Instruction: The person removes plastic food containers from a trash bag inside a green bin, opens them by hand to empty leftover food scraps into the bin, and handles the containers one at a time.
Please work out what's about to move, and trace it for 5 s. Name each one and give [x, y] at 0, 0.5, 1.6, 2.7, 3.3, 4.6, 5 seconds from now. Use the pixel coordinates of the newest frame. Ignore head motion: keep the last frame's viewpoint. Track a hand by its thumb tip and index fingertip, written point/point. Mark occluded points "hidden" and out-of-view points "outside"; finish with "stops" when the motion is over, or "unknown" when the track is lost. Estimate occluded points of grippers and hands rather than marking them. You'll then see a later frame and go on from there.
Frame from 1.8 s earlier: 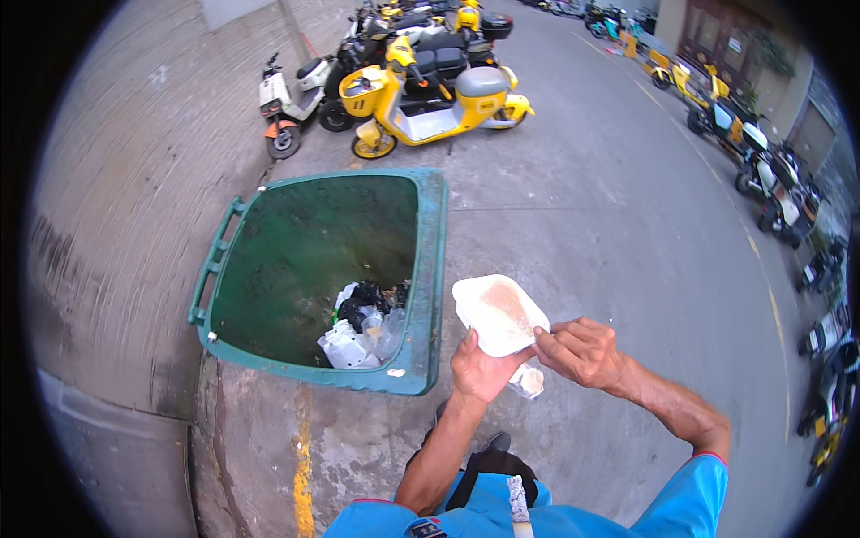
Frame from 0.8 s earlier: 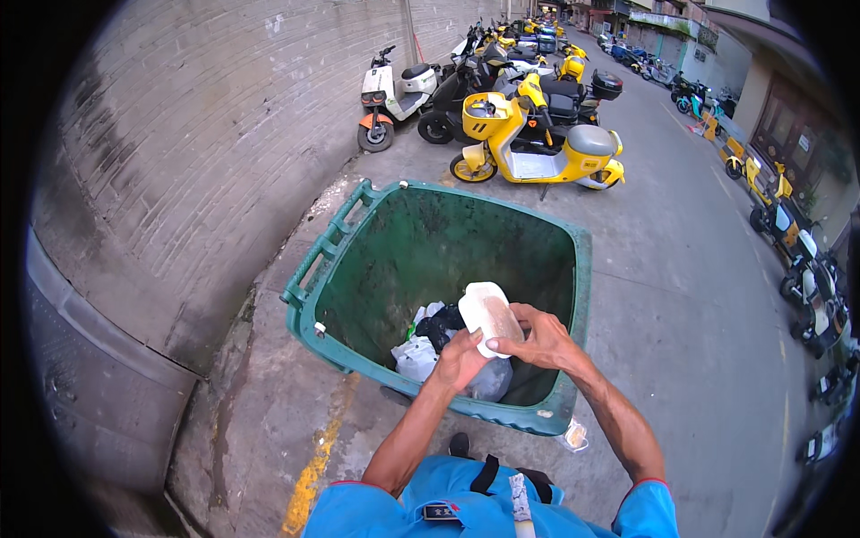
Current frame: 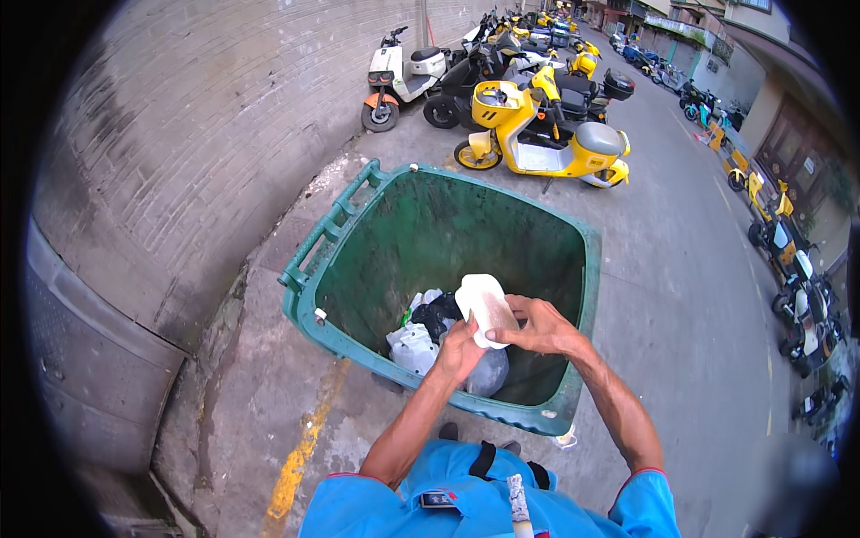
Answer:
white plastic food container: [485, 311] [489, 314] [486, 303] [479, 265] [501, 294] [493, 286] [481, 284]
clear plastic lid: [493, 311] [498, 313] [495, 299] [492, 258] [520, 291] [557, 286] [548, 285]
left hand: [471, 319]/[491, 304] [484, 317]/[500, 308] [491, 309]/[496, 298] [484, 265]/[491, 264] [508, 289]/[505, 286] [512, 290]/[489, 277] [508, 285]/[484, 279]
right hand: [492, 339]/[501, 306] [509, 335]/[511, 322] [504, 331]/[507, 321] [496, 273]/[507, 269] [528, 293]/[535, 291] [565, 299]/[567, 299] [561, 299]/[562, 299]

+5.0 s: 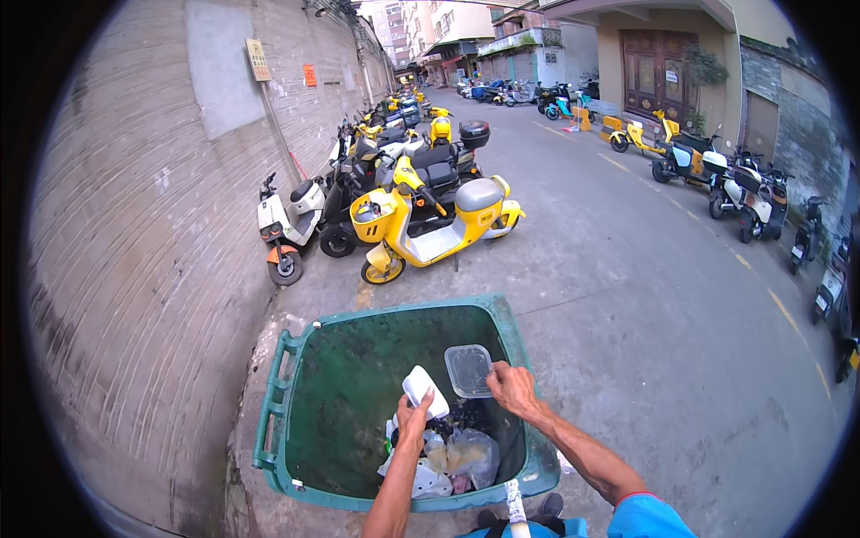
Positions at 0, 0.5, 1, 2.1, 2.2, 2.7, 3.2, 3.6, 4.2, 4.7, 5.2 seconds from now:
white plastic food container: [425, 393] [448, 389] [476, 386] [549, 386] [584, 400] [624, 486] [599, 499] [540, 491] stops
clear plastic lid: [470, 371] [460, 387] [485, 382] [579, 382] [610, 394] [610, 465] [607, 494] [593, 500] [584, 488] stops
left hand: [437, 390]/[419, 391] [455, 391]/[440, 391] [478, 389]/[479, 384] [588, 396]/[570, 378] [617, 406]/[603, 391] [631, 484]/[614, 483] [542, 519]/[539, 517] [524, 521]/[521, 520] [518, 518]/[512, 517] [523, 521]/[519, 519] [526, 527]/[524, 525]
right hand: [487, 377]/[491, 375] [468, 402]/[470, 395] [491, 399]/[495, 395] [597, 406]/[596, 395] [623, 417]/[624, 407] [638, 484]/[642, 488] [608, 497]/[609, 499] [598, 501]/[598, 504] [579, 493]/[578, 496] [581, 468]/[583, 468] [587, 473]/[589, 473]

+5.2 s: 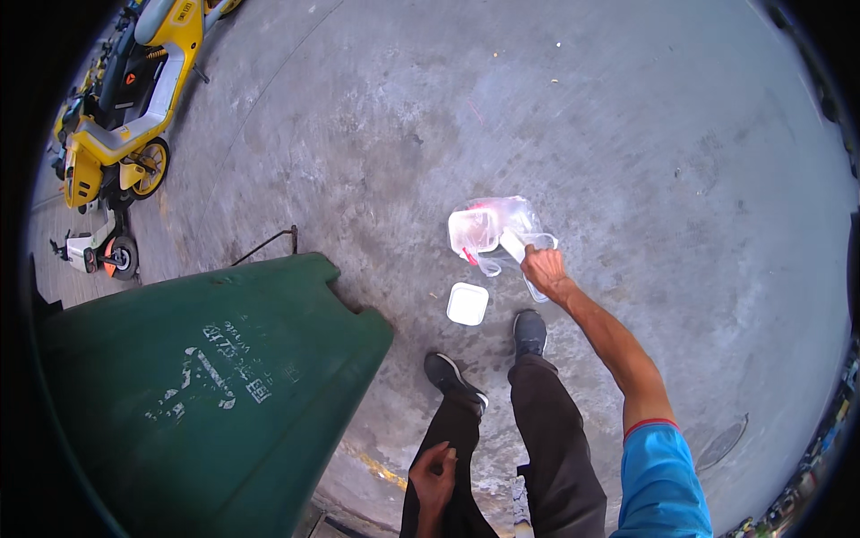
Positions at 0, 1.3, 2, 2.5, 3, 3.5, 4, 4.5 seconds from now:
white plastic food container with yellow residue: [515, 246] hidden hidden hidden [140, 535] hidden hidden [138, 532]

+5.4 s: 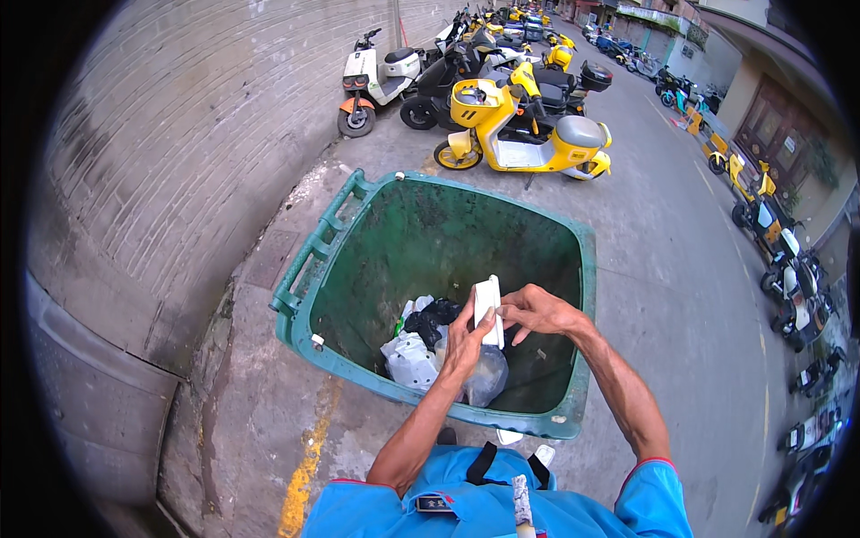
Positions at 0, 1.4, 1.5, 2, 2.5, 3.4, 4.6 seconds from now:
right hand: [503, 312]/[494, 314] [511, 314]/[501, 318] [510, 314]/[501, 319] [509, 315]/[503, 321] [510, 315]/[501, 317] [506, 325]/[492, 303] [525, 281]/[526, 289]

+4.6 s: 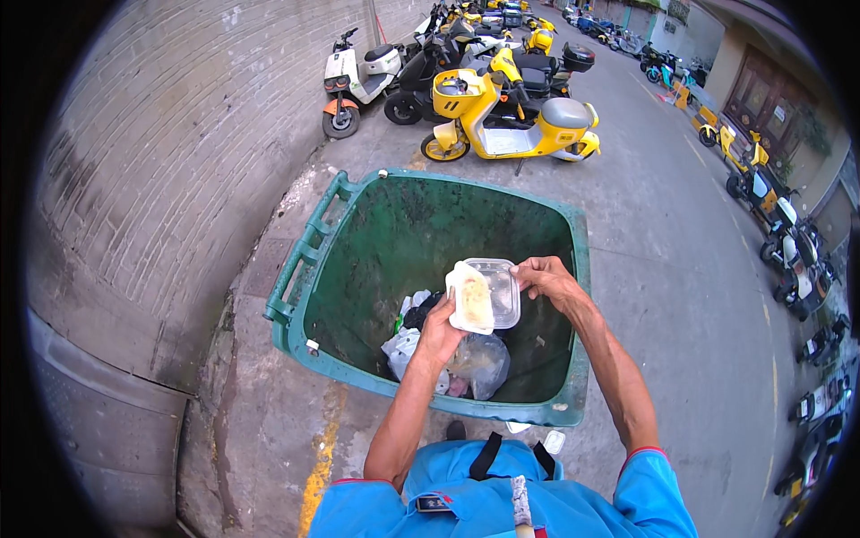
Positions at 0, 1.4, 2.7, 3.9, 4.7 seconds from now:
white plastic food container: [517, 426] [517, 426] [517, 426] [517, 426] [547, 432]
white plastic food container with yellow residue: [470, 299] [392, 318] [586, 456] [513, 404] [517, 416]
clear plastic lid: [494, 292] [554, 323] [609, 477] [560, 455] [560, 455]
left hand: [454, 294]/[469, 283] [398, 329]/[387, 305] [572, 435]/[584, 438] [508, 393]/[514, 396] [511, 404]/[519, 408]
right hand: [515, 269]/[517, 277] [573, 316]/[576, 319] [621, 479]/[617, 484] [508, 433]/[523, 417] [555, 432]/[543, 432]

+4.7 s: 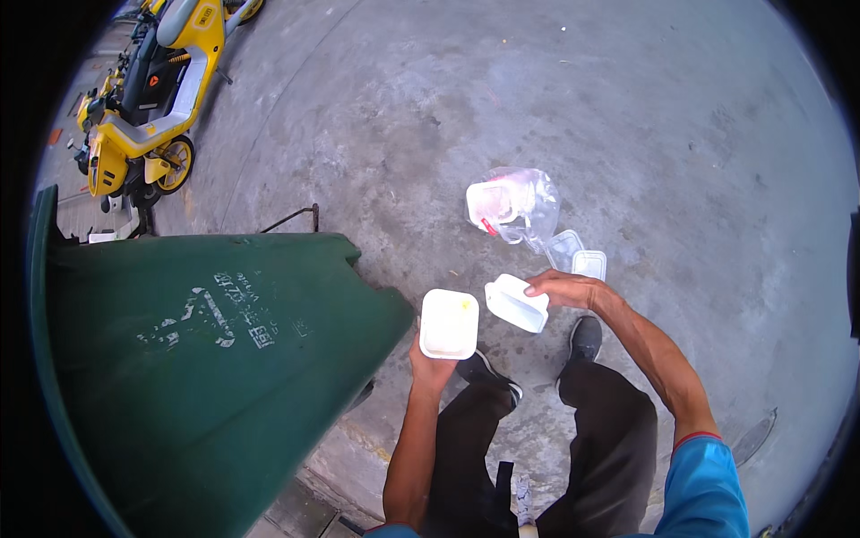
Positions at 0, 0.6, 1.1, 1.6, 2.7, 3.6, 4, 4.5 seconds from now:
white plastic food container: [516, 303] [591, 383] [630, 407] [649, 450] [674, 419] [589, 377] [531, 314] [526, 287]
white plastic food container with yellow residue: [449, 324] [546, 358] [575, 380] [624, 447] [649, 421] [583, 377] [530, 318] [526, 290]
left hand: [419, 323]/[442, 307] [507, 347]/[546, 332] [535, 364]/[580, 342] [574, 379]/[627, 361] [622, 439]/[614, 376] [526, 402]/[521, 382] [465, 434]/[452, 420] [434, 410]/[439, 394]
right hand: [527, 292]/[517, 296] [630, 336]/[605, 351] [672, 384]/[659, 362] [700, 399]/[699, 372] [699, 358]/[705, 363] [617, 356]/[624, 354] [547, 307]/[555, 306] [515, 220]/[520, 222]

